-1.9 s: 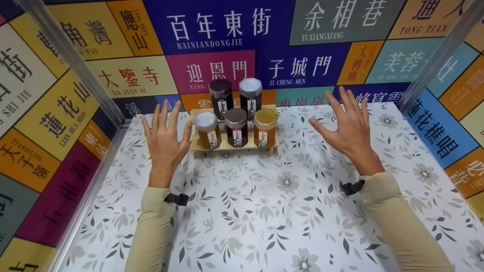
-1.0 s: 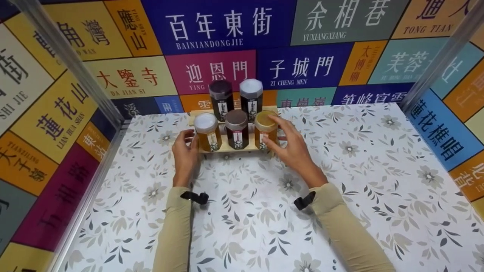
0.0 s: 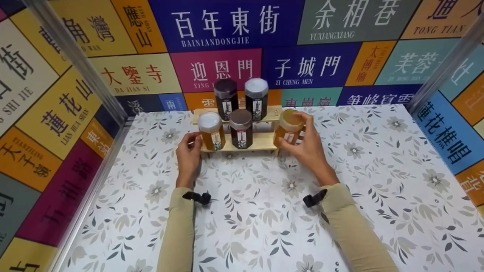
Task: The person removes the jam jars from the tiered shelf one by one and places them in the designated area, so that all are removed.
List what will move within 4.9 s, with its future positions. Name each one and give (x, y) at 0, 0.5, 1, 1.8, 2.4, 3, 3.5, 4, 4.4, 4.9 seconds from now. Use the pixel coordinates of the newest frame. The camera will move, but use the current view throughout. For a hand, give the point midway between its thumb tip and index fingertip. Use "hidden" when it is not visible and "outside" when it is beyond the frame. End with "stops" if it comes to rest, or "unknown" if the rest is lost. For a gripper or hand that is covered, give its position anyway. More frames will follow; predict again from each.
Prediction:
amber jam jar with yellow lid: (288, 129) (299, 132) (295, 123) stops
dark red jam jar with brown lid: (241, 129) (241, 129) (241, 129) (241, 129) (241, 129) (249, 133) (272, 138) (302, 133) (318, 135) (319, 127)
right hand: (292, 123) (304, 124) (300, 117) (290, 114) (250, 125) (256, 130) (279, 135) (307, 130) (324, 130) (326, 124)

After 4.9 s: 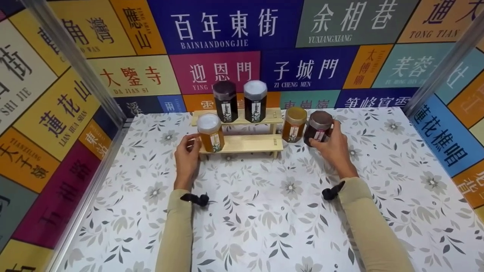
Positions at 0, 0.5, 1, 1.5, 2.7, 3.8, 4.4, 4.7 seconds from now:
amber jam jar with white lid: (211, 134) (211, 134) (211, 134) (211, 134) (211, 134) (241, 139) (276, 141) (300, 138)
right hand: (324, 126) (324, 124) (326, 119) (298, 114) (213, 133) (248, 132) (281, 132) (306, 129)

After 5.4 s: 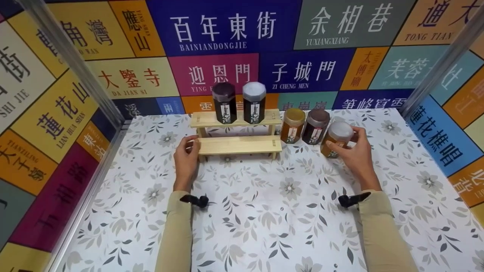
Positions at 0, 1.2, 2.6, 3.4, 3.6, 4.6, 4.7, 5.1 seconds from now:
amber jam jar with white lid: (337, 140) (338, 128) stops
black jam jar with white lid: (254, 103) (254, 103) (254, 103) (257, 108) (262, 113) (304, 140) stops
right hand: (343, 131) (344, 123) (267, 96) (264, 101) (268, 105) (312, 132) stops

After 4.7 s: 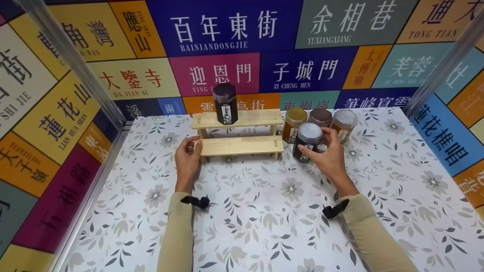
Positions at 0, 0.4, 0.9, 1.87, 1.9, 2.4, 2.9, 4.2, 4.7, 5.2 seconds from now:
dark purple jam jar with dark lid: (225, 104) (225, 104) (225, 104) (225, 104) (225, 104) (225, 104) (226, 104) (252, 120) (297, 123) (340, 122)
right hand: (314, 135) (314, 136) (313, 135) (272, 125) (270, 124) (243, 111) (233, 102) (256, 120) (301, 122) (342, 119)

